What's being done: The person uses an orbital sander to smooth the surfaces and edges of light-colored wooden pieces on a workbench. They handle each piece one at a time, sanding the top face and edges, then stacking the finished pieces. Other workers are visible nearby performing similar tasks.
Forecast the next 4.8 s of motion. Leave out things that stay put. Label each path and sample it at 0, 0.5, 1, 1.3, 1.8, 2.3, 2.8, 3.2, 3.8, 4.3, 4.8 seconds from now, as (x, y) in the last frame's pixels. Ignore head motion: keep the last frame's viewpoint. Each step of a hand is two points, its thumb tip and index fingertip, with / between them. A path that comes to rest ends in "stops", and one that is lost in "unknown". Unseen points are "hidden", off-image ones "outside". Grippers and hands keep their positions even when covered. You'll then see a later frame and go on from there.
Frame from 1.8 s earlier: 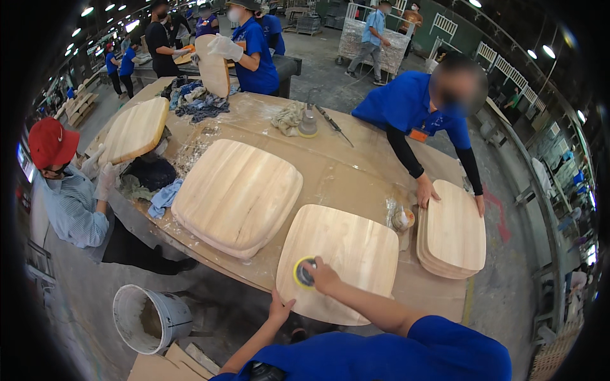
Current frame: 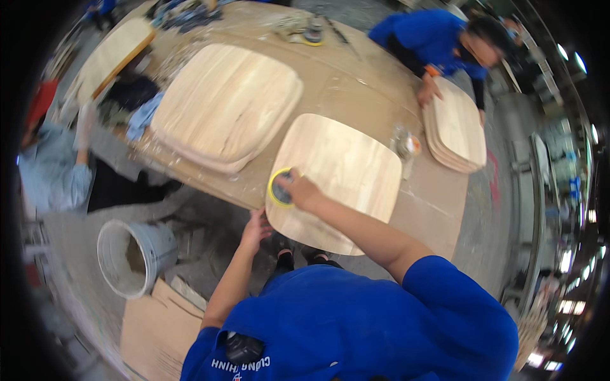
orbital sander with yellow pad: (282, 188) (316, 209) (370, 224) (403, 219) (403, 210) (408, 208) stops
light wooden seat panel: (335, 184) (333, 182) (331, 182) (332, 181) (330, 178) (336, 181) (360, 185) (437, 206) (455, 186) (435, 172) (453, 177)
left hand: (254, 209)/(266, 208) (266, 203)/(258, 194) (265, 203)/(257, 193) (264, 202)/(254, 190) (265, 191)/(257, 182) (267, 177)/(259, 177) (279, 173)/(277, 174) (384, 190)/(376, 180) (418, 176)/(411, 172) (330, 255)/(327, 248) (312, 293)/(307, 286)
right hand: (292, 192)/(277, 181) (316, 219)/(303, 203) (369, 235)/(369, 214) (398, 221)/(412, 207) (397, 212)/(405, 199) (358, 221)/(361, 225) (384, 209)/(386, 208) (446, 241)/(440, 237) (463, 212)/(458, 216) (446, 208)/(450, 207) (432, 177)/(442, 167)

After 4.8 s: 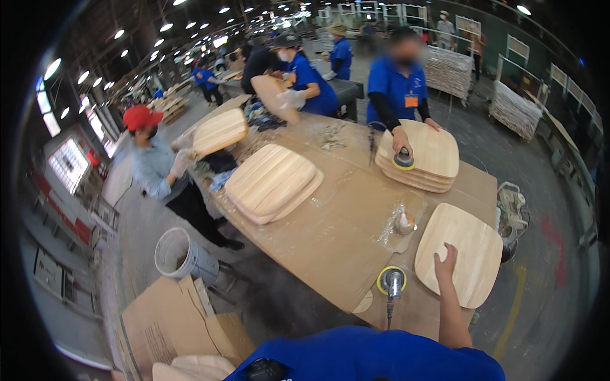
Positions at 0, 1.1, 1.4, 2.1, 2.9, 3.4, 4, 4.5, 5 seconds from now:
white cloth with orange trim: hidden hidden (228, 369) (202, 368) hidden hidden (239, 308) outside outside
left hand: (287, 336)/(287, 331) (258, 371)/(259, 369) (211, 359)/(213, 360) outside/(206, 365) (271, 373)/(263, 360) (274, 372)/(266, 360) (252, 366)/(246, 354) outside outside
right hand: (435, 257)/(445, 245) (300, 304)/(296, 295) (258, 325)/(250, 316) (203, 369)/(187, 373) outside unknown

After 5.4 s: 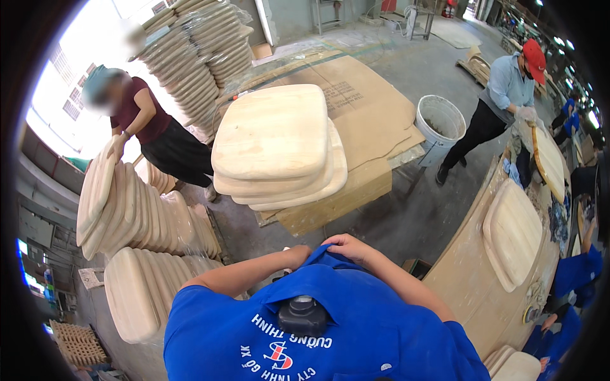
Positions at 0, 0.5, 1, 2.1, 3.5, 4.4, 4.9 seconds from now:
light wooden seat panel: (271, 131) (271, 131) (271, 131) (292, 142) (458, 226) (511, 295) (507, 296)
left hand: (311, 269)/(312, 261) (307, 265)/(310, 257) (302, 241)/(304, 242) (285, 232)/(289, 227) (424, 204)/(432, 191) (495, 252)/(502, 253) (494, 247)/(502, 250)
right hand: (326, 250)/(319, 248) (324, 245)/(323, 242) (338, 160)/(338, 163) (353, 142)/(360, 146) (420, 261)/(409, 251) unknown

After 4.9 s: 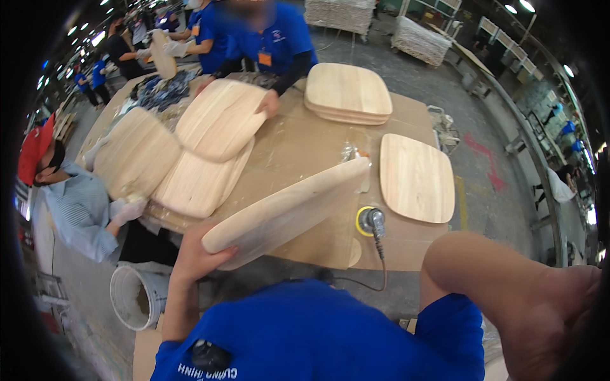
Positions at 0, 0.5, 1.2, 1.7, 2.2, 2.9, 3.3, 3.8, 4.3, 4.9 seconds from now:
orbital sander with yellow pad: (371, 222) (371, 222) (371, 222) (371, 222) (368, 222) (390, 183) (386, 162) (384, 150) (365, 169) (377, 163)
light wooden seat panel: (288, 213) (279, 207) (289, 228) (309, 201) (341, 174) (340, 171) (325, 174) (323, 174) (326, 158) (337, 156)
left hand: (235, 252)/(231, 230) (226, 238)/(221, 220) (245, 252)/(239, 227) (282, 199)/(247, 169) (307, 130)/(300, 140) (347, 106)/(337, 115) (327, 107)/(316, 115) (326, 103)/(319, 111) (341, 98)/(327, 109) (343, 101)/(327, 114)

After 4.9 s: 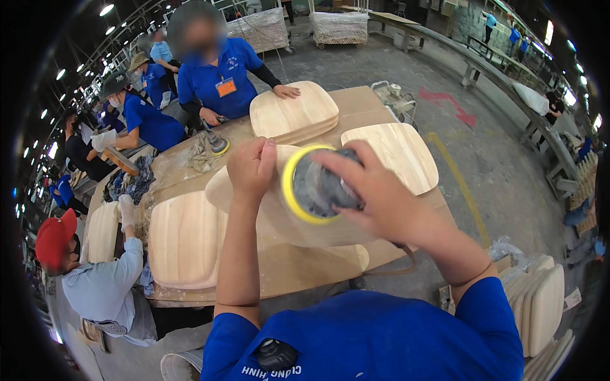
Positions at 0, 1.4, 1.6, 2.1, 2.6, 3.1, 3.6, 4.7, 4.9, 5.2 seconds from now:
orbital sander with yellow pad: (322, 184) (331, 194) (324, 202) (349, 182) (331, 223) (391, 230) (376, 224) (382, 224) stops
light wooden seat panel: (284, 196) (280, 204) (279, 202) (286, 208) (280, 193) (276, 211) (297, 213) (280, 219) (280, 230) (291, 241)
left hand: (271, 140)/(265, 156) (251, 152)/(250, 166) (249, 151)/(246, 164) (230, 150)/(234, 157) (224, 141)/(226, 144) (200, 168)/(204, 181) (226, 171)/(229, 170) (232, 212)/(224, 202) (249, 226)/(233, 215) (254, 252)/(237, 243)
right hand: (347, 208)/(318, 159) (348, 221)/(338, 172) (335, 234)/(319, 203) (352, 199)/(347, 147) (345, 240)/(330, 208) (394, 237)/(390, 213) (378, 230)/(375, 210) (310, 226)/(314, 195) (331, 227)/(322, 213) (351, 253)/(348, 263)

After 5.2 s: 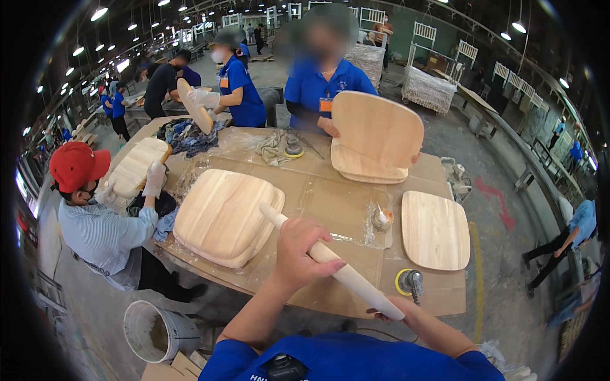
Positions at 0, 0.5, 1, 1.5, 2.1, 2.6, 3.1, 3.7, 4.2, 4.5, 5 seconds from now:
left hand: (340, 257)/(321, 244) (274, 261)/(283, 255) (279, 283)/(275, 283) (285, 308)/(277, 301) (291, 307)/(287, 301) (322, 342)/(318, 340) (337, 315)/(333, 310) (362, 259)/(361, 241) (306, 247)/(296, 232) (323, 276)/(309, 259) (367, 296)/(362, 279)
right hand: (377, 296)/(369, 304) (386, 282)/(385, 287) (374, 293)/(376, 292) (431, 348)/(430, 351) (411, 370)/(409, 370) (383, 353)/(382, 352) (391, 314)/(387, 309) (364, 276)/(374, 261) (374, 278)/(382, 262) (398, 288)/(408, 270) (400, 289)/(406, 270)

